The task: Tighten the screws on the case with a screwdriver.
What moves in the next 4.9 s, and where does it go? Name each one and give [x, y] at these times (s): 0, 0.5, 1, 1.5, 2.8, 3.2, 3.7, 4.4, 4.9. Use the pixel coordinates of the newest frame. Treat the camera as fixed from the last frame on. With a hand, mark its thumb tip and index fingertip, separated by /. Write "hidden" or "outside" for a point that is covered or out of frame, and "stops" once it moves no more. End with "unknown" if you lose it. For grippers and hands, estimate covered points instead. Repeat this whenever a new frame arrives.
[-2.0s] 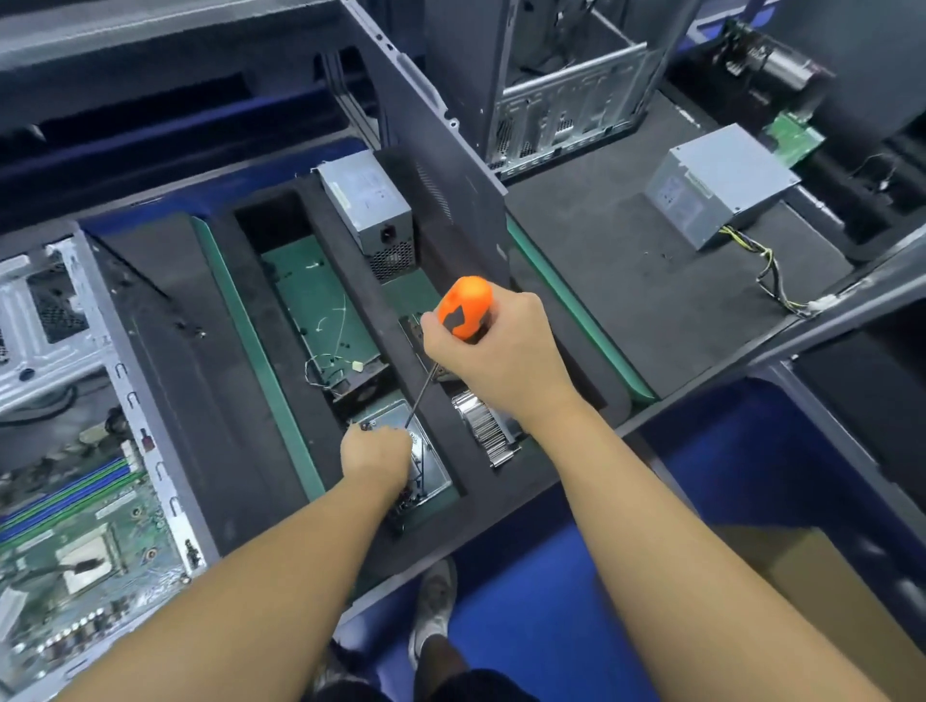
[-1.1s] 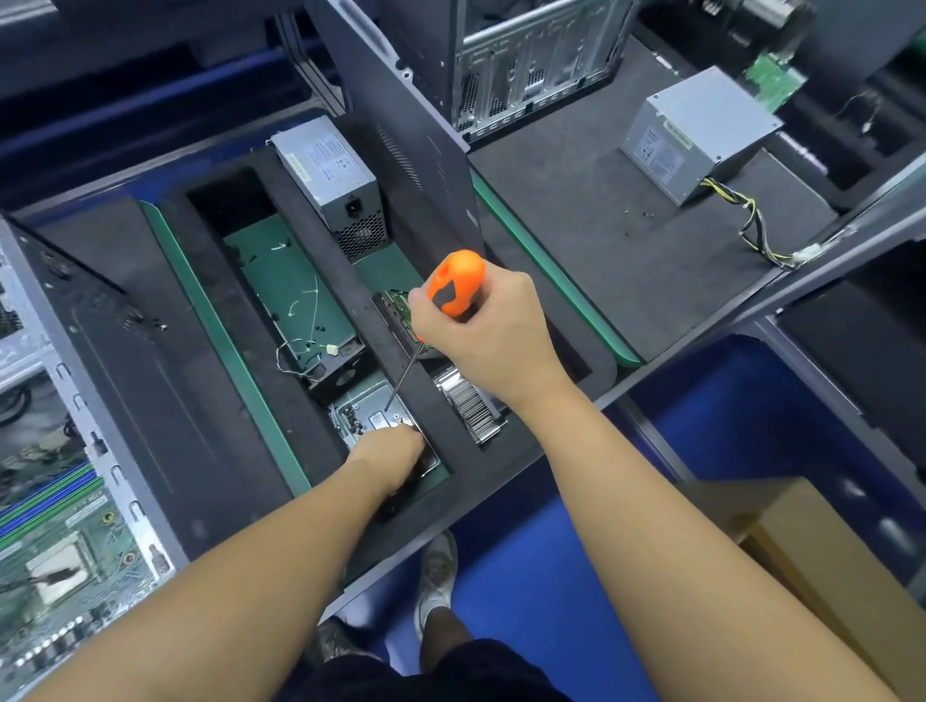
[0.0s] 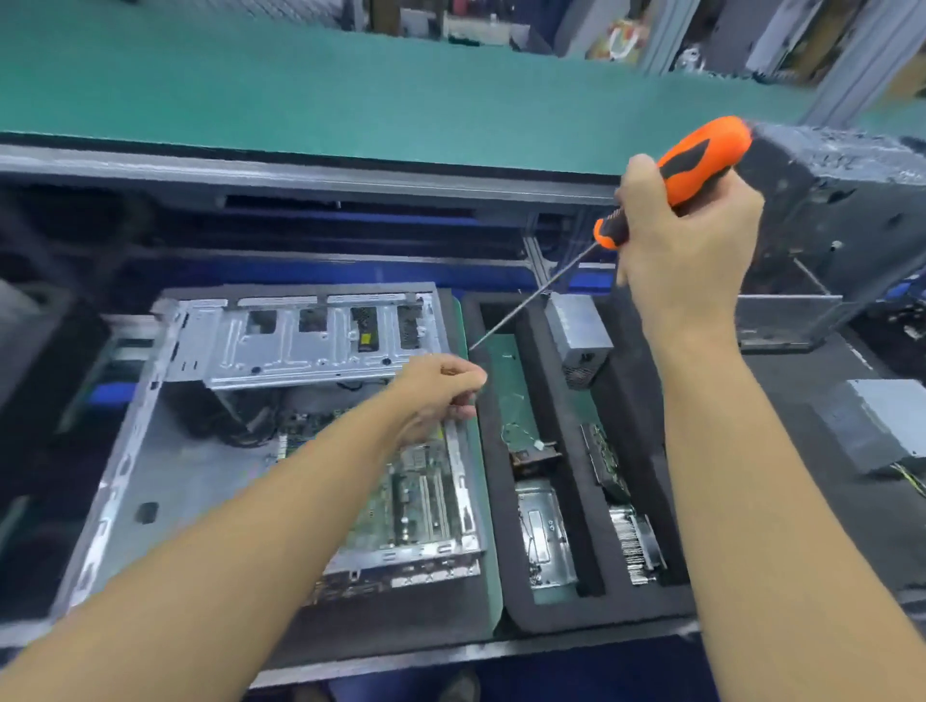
orange and black screwdriver: [616, 227] [355, 218] [308, 213] [223, 223] [280, 224] [292, 232] [305, 240] [287, 242] [281, 242]
left hand: [483, 385]/[482, 386] [278, 446]/[283, 445] [273, 436]/[279, 434] [268, 424]/[279, 417] [267, 432]/[273, 434] [262, 440]/[273, 434] [246, 432]/[269, 425] [254, 425]/[274, 420] [252, 432]/[272, 426]
right hand: [638, 164]/[637, 217] [347, 157]/[376, 210] [296, 149]/[321, 200] [201, 161]/[246, 212] [263, 163]/[297, 216] [276, 173]/[306, 223] [295, 183]/[320, 231] [272, 183]/[303, 230] [266, 182]/[300, 230]

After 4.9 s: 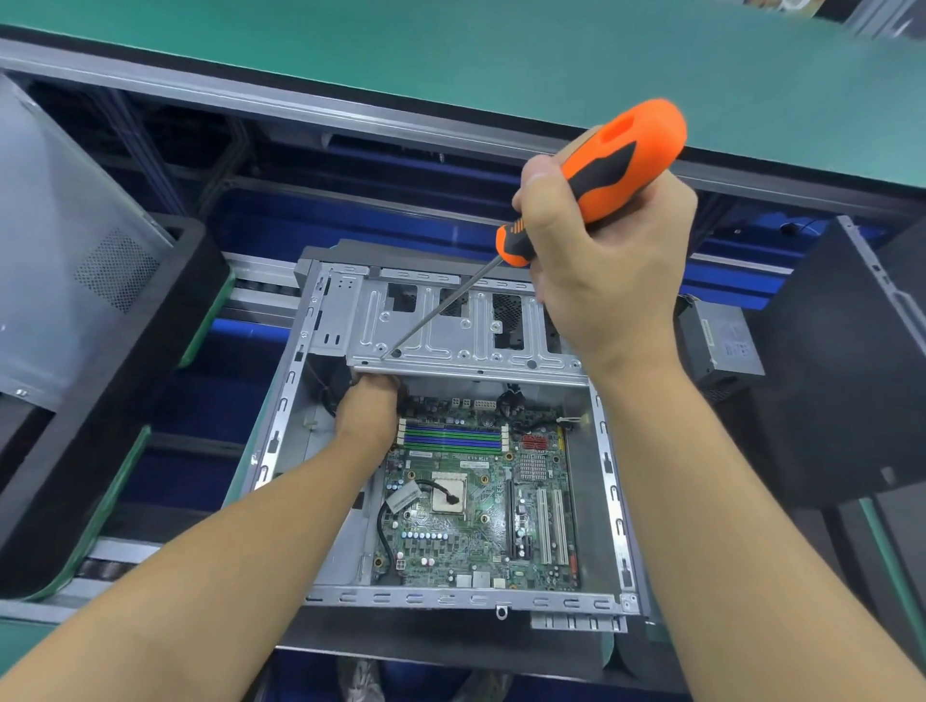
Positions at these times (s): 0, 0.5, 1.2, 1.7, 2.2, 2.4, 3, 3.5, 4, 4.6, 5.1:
orange and black screwdriver: [518, 240] [510, 230] [494, 210] [405, 246] [401, 243] [403, 245] [401, 239] [396, 242] [386, 242] [384, 267] [387, 284]
right hand: [534, 164]/[534, 224] [515, 154]/[523, 215] [496, 134]/[513, 193] [375, 229]/[414, 249] [374, 228]/[409, 252] [376, 230]/[411, 251] [374, 226]/[408, 250] [370, 227]/[405, 248] [354, 243]/[361, 190] [320, 213]/[397, 212] [364, 205]/[379, 211]

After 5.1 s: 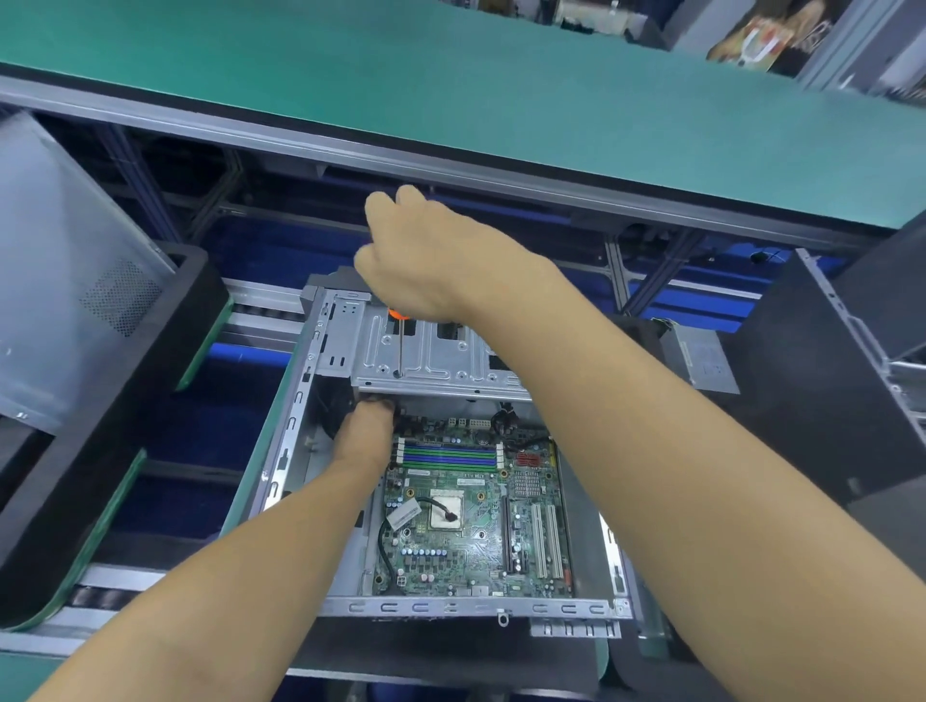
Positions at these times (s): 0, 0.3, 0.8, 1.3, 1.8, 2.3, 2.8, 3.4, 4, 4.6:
left hand: [364, 430]/[380, 427] [362, 429]/[381, 423] [362, 431]/[382, 426] [363, 430]/[381, 425] [356, 446]/[378, 441] [363, 454]/[383, 431] [366, 454]/[385, 427] [376, 459]/[388, 423] [380, 465]/[389, 432] [372, 460]/[386, 425]
right hand: [379, 242]/[392, 247] [378, 237]/[396, 236] [378, 232]/[397, 233] [381, 241]/[395, 234] [391, 249]/[397, 244] [390, 242]/[403, 245] [365, 238]/[404, 245] [385, 249]/[401, 242] [395, 253]/[406, 245] [389, 243]/[404, 244]

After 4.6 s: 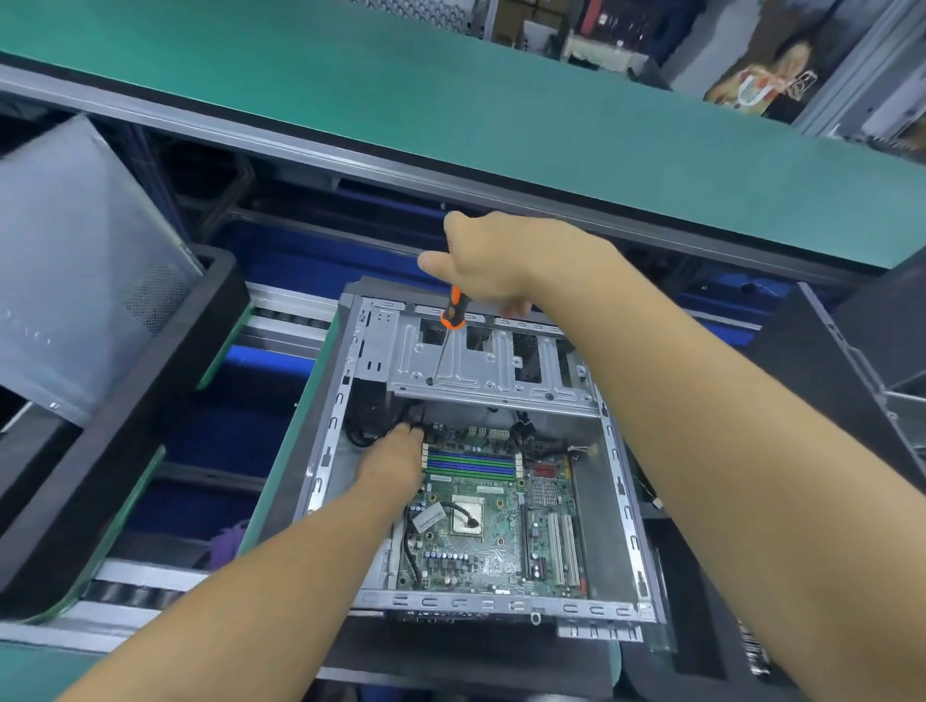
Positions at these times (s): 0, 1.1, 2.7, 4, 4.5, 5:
orange and black screwdriver: [454, 305] [450, 309] [451, 305] [523, 185] [475, 403] outside
left hand: [395, 465]/[409, 432] [399, 465]/[411, 428] [401, 463]/[407, 432] [419, 358]/[446, 398] [355, 277]/[393, 281] [26, 490]/[79, 488]
right hand: [449, 258]/[461, 260] [452, 267]/[458, 263] [455, 280]/[465, 266] [562, 95]/[605, 118] [461, 406]/[465, 364] [100, 607]/[143, 589]

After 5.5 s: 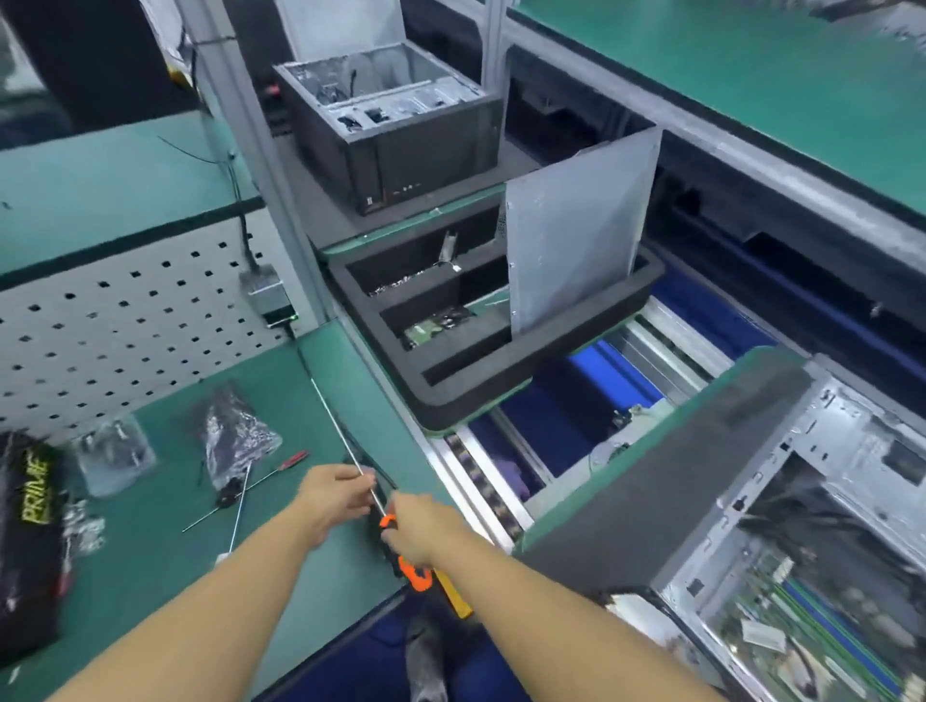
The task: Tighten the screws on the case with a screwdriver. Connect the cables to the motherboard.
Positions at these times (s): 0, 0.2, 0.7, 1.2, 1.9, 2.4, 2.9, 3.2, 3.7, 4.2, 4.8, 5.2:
orange and black screwdriver: [385, 517] [341, 489] [364, 485] [364, 485] hidden hidden hidden hidden hidden hidden hidden hidden
black connector cable bundle: outside outside outside outside outside outside outside outside outside [915, 641] outside [884, 635]
left hand: [375, 483]/[375, 481] [341, 493]/[331, 482] [335, 445]/[342, 456] [545, 375]/[551, 389] [863, 601]/[837, 611] [793, 587]/[771, 579] [782, 580]/[760, 558] [831, 580]/[811, 551] [835, 580]/[825, 583] [904, 665]/outside [922, 632]/[882, 610] [875, 599]/[847, 576]
right hand: [389, 528]/[395, 515] [366, 552]/[365, 528] [394, 521]/[388, 504] [572, 434]/[558, 419] outside outside outside outside outside [907, 663]/[882, 641] outside [869, 697]/[877, 698]

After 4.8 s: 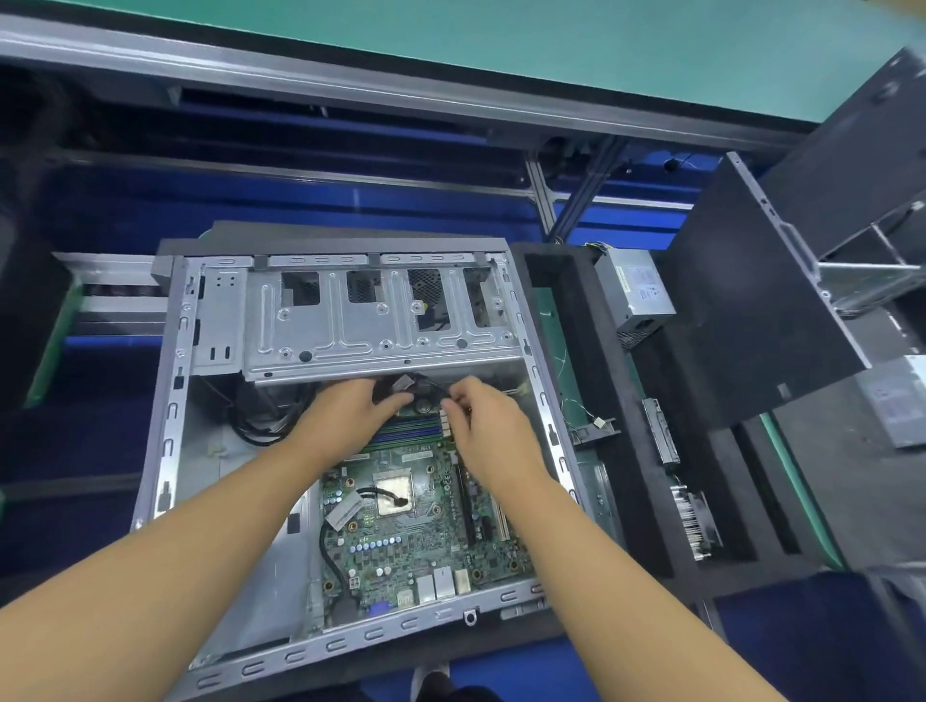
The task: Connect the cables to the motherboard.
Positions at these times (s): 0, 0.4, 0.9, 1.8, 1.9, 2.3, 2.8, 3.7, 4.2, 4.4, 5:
black cable with white tag: [342, 511] [342, 511] [342, 511] [342, 511] [342, 511] [319, 529] [280, 570] [317, 518] [334, 511] stops
black connector cable bundle: [420, 391] [395, 420] [423, 398] [396, 398] [392, 401] [417, 404] [448, 394] [418, 385] [434, 380] [419, 384] [419, 385]
left hand: [408, 393]/[379, 407] [384, 392]/[366, 391] [391, 388]/[364, 406] [358, 410]/[344, 415] [360, 428]/[346, 420] [354, 495]/[363, 493] [262, 506]/[264, 485] [330, 486]/[302, 409] [371, 466]/[324, 427] [357, 473]/[345, 467] [374, 483]/[366, 479]
right hand: [447, 397]/[451, 396] [411, 475]/[414, 470] [478, 416]/[466, 405] [437, 429]/[430, 419] [440, 426]/[431, 416] [425, 448]/[429, 445] [450, 421]/[450, 417] [429, 368]/[424, 371] [448, 371]/[438, 369] [432, 391]/[427, 387] [421, 399]/[416, 392]

